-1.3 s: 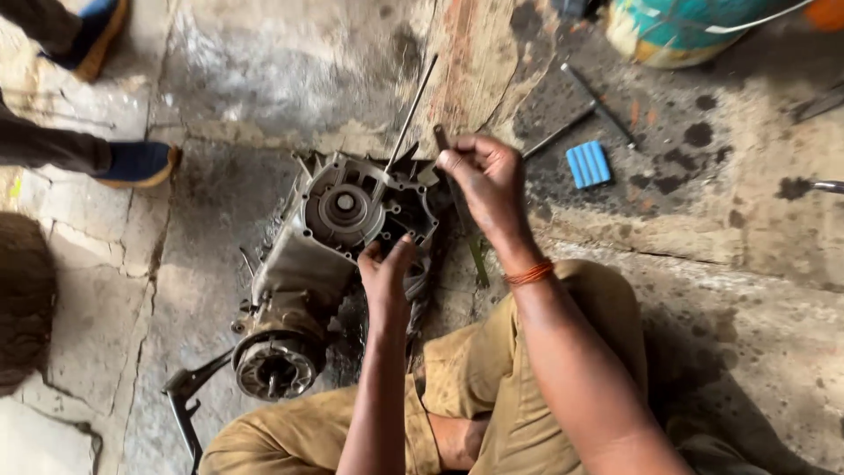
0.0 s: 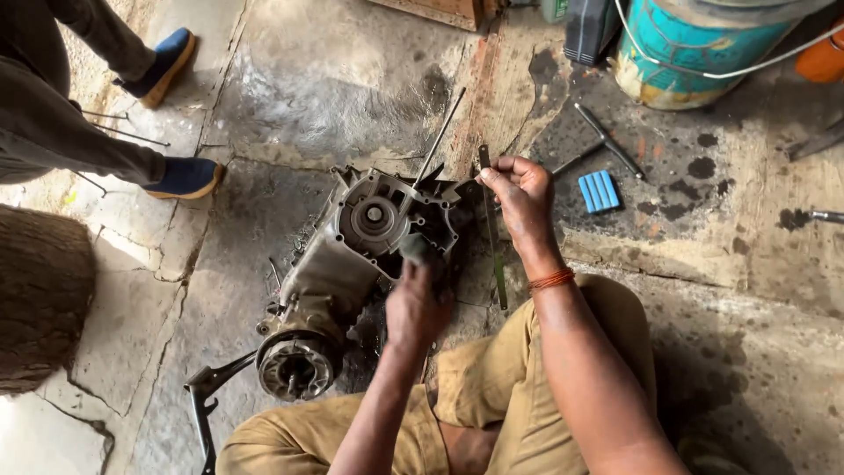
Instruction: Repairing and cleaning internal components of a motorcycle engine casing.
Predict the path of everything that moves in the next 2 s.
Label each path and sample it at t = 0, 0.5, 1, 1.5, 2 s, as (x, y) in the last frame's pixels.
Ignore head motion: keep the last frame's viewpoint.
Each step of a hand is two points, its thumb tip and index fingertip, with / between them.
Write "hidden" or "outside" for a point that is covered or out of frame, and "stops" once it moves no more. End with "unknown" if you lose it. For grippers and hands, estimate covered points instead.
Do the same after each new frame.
dark green scouring pad: (415, 249) (428, 242) (434, 234) (433, 237) (439, 228)
left hand: (436, 292)/(428, 254) (438, 262)/(440, 254) (483, 271)/(445, 241) (472, 256)/(456, 259) (440, 240)/(447, 223)

